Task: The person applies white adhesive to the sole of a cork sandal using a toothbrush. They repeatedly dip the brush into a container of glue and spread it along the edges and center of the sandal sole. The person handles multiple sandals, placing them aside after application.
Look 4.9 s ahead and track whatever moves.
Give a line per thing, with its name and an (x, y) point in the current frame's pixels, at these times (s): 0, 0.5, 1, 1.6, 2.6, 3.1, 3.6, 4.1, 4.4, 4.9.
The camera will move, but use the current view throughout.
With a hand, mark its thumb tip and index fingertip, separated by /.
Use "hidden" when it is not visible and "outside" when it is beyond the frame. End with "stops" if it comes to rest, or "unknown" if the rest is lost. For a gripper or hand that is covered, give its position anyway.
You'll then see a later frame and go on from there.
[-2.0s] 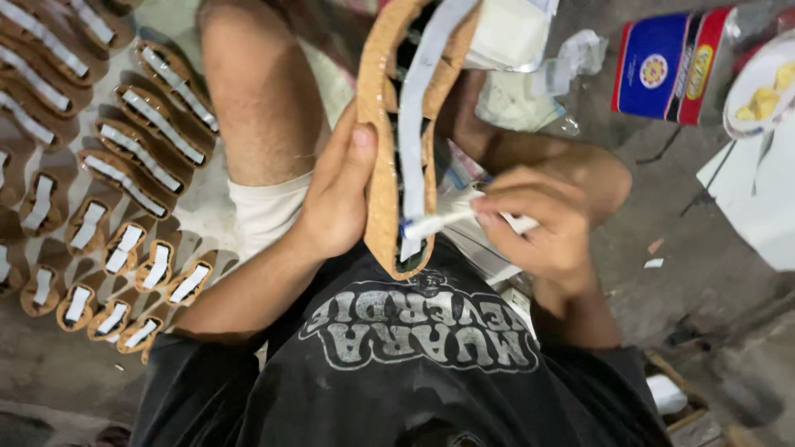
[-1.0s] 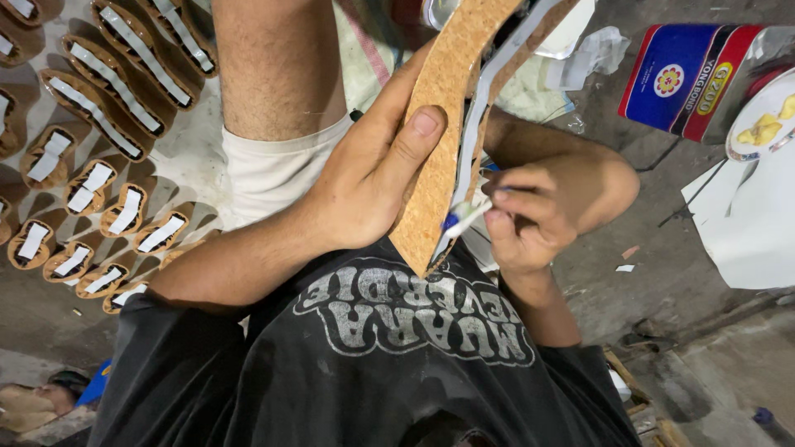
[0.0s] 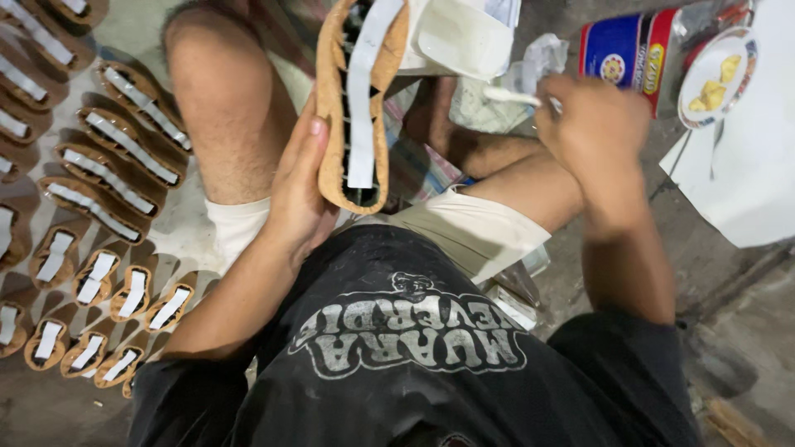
cork wedge sandal sole with white strip: (360, 89) (400, 108) (390, 111) (396, 113) (421, 122) (394, 111) (413, 141) (391, 161) (397, 165) (406, 186)
white and blue toothbrush: (532, 101) (452, 181) (455, 183) (449, 206) (598, 83) (587, 135) (482, 174) (455, 172) (471, 151) (474, 151)
left hand: (319, 120)/(330, 82) (369, 146)/(355, 78) (364, 140)/(352, 74) (361, 140)/(362, 81) (392, 176)/(371, 82) (339, 84)/(339, 39) (398, 179)/(378, 94) (389, 207)/(369, 115) (392, 208)/(375, 116) (391, 198)/(383, 110)
right hand: (543, 105)/(547, 96) (462, 188)/(463, 174) (462, 186)/(471, 176) (459, 194)/(469, 190) (596, 101)/(600, 80) (589, 138)/(594, 128) (491, 182)/(497, 171) (458, 176)/(466, 164) (474, 161)/(487, 144) (482, 149)/(494, 133)

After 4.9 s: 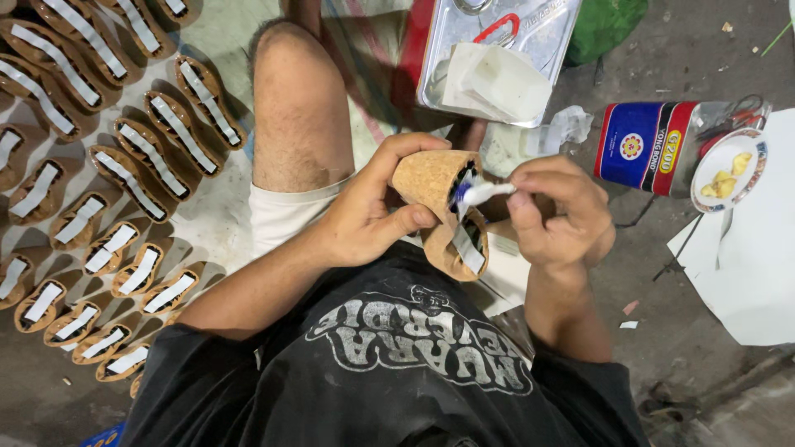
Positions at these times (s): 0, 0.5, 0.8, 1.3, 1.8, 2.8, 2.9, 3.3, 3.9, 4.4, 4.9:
cork wedge sandal sole with white strip: (447, 209) (445, 217) (444, 218) (416, 181) (407, 189) (427, 205) (427, 203) (429, 187) (427, 168) (437, 192) (439, 194)
white and blue toothbrush: (507, 189) (503, 187) (503, 198) (496, 180) (546, 88) (502, 167) (499, 173) (487, 187) (464, 208) (480, 204) (533, 154)
left hand: (433, 217)/(436, 143) (428, 206)/(435, 136) (423, 199)/(433, 135) (372, 106)/(403, 113) (395, 167)/(428, 179) (413, 186)/(410, 127) (411, 184)/(408, 125) (412, 175)/(398, 108) (407, 164)/(382, 99) (417, 172)/(414, 106) (424, 165)/(425, 119)
right hand: (514, 188)/(526, 176) (512, 184)/(520, 169) (511, 191)/(518, 180) (505, 180)/(507, 169) (553, 97)/(552, 83) (504, 173)/(514, 165) (499, 178)/(510, 171) (485, 192)/(495, 184) (462, 209)/(473, 202) (486, 204)/(492, 194) (531, 163)/(540, 150)

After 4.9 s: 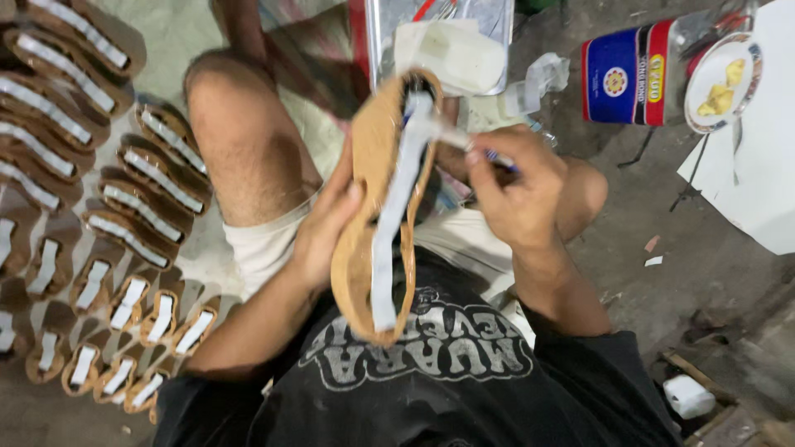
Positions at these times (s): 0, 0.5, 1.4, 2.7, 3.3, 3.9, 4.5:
cork wedge sandal sole with white strip: (388, 205) (345, 160) (378, 148) (364, 145) (362, 145) (343, 116) (366, 126)
white and blue toothbrush: (470, 145) (454, 54) (410, 206) (404, 218) (465, 59) (475, 128) (392, 212)
left hand: (360, 182)/(357, 130) (311, 172)/(359, 170) (335, 183)/(339, 127) (319, 170)/(325, 125) (303, 163)/(366, 160) (278, 147)/(325, 119) (296, 160)/(335, 121)
right hand: (470, 155)/(476, 140) (461, 63)/(456, 52) (416, 213)/(417, 201) (411, 214)/(413, 209) (473, 70)/(467, 61) (487, 137)/(485, 126) (395, 208)/(397, 199)

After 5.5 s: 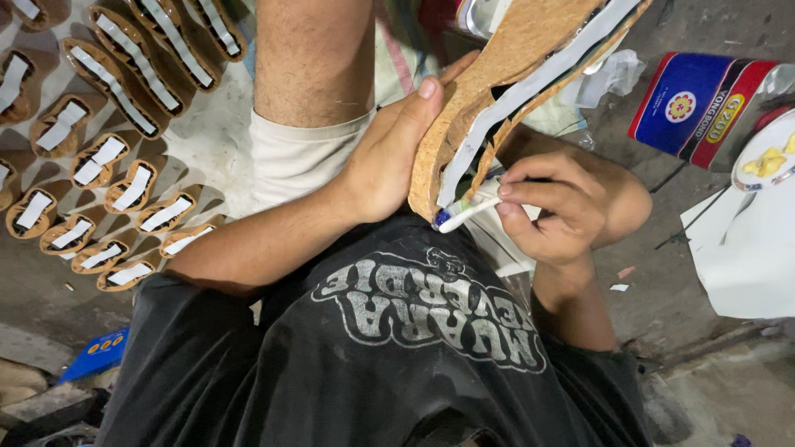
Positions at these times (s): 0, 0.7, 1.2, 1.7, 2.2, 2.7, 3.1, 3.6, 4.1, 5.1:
cork wedge sandal sole with white strip: (515, 81) (471, 72) (495, 63) (484, 61) (499, 39) (505, 46) (583, 98) (490, 48) (445, 71) (498, 170)
white and blue toothbrush: (492, 202) (506, 192) (536, 149) (506, 182) (767, 202) (753, 207) outside (648, 167) (690, 115) (571, 110)
left hand: (429, 82)/(481, 57) (385, 93)/(443, 0) (398, 112)/(444, 8) (389, 64)/(453, 32) (425, 52)/(504, 66) (420, 45)/(521, 79) (447, 62)/(528, 126) (346, 51)/outside outside (468, 71)/(539, 51)
right hand: (499, 194)/(508, 187) (515, 194)/(530, 186) (543, 155)/(560, 153) (525, 177)/(539, 168) (707, 192)/(701, 180) (670, 191)/(673, 186) (710, 116)/(782, 44) (561, 149)/(625, 111) (665, 129)/(678, 109) (573, 130)/(587, 116)

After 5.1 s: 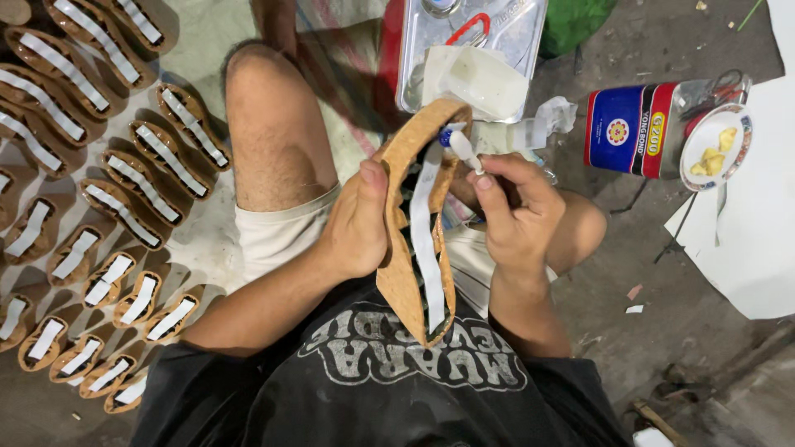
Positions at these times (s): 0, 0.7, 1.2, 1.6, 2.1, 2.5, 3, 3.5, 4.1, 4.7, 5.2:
cork wedge sandal sole with white strip: (420, 223) (432, 224) (443, 212) (440, 222) (399, 203) (348, 182) (357, 175) (351, 209) (357, 210) (386, 116) (365, 71)
white and blue toothbrush: (476, 164) (489, 160) (467, 191) (481, 176) (579, 139) (592, 156) (588, 180) (505, 179) (503, 196) (421, 166) (412, 193)
left hand: (368, 162)/(429, 132) (376, 192)/(419, 125) (375, 185)/(417, 119) (378, 195)/(421, 124) (356, 119)/(433, 126) (324, 161)/(388, 168) (343, 147)/(402, 161) (381, 154)/(433, 180) (373, 162)/(430, 182) (306, 49)/(386, 63) (295, 32)/(351, 39)
right hand: (483, 179)/(489, 166) (491, 172)/(504, 161) (470, 191)/(478, 184) (485, 185)/(492, 171) (569, 152)/(571, 134) (567, 162)/(559, 161) (530, 168)/(538, 162) (457, 158)/(470, 119) (453, 174)/(457, 146) (409, 168)/(414, 176) (403, 203)/(402, 203)

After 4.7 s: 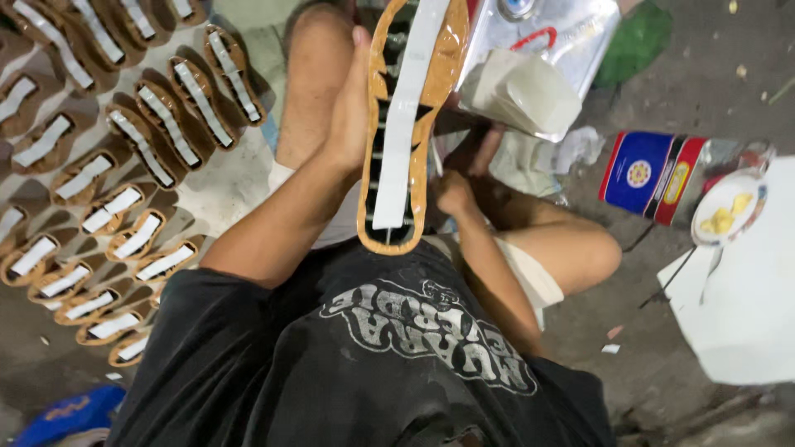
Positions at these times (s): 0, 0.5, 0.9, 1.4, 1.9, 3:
cork wedge sandal sole with white strip: (407, 112) (395, 64) (411, 98) (422, 95) (542, 30) (259, 59)
white and blue toothbrush: (439, 168) (424, 194) (450, 184) (505, 162) (591, 207) (616, 200)
left hand: (359, 36)/(433, 62) (353, 18)/(407, 33) (262, 34)/(333, 38) (249, 57)/(324, 42) (438, 100)/(471, 55) (280, 112)/(291, 103)
right hand: (427, 168)/(430, 177) (414, 202)/(412, 202) (433, 181)/(431, 169) (451, 170)/(477, 174) (477, 167)/(567, 124) (554, 188)/(573, 187)

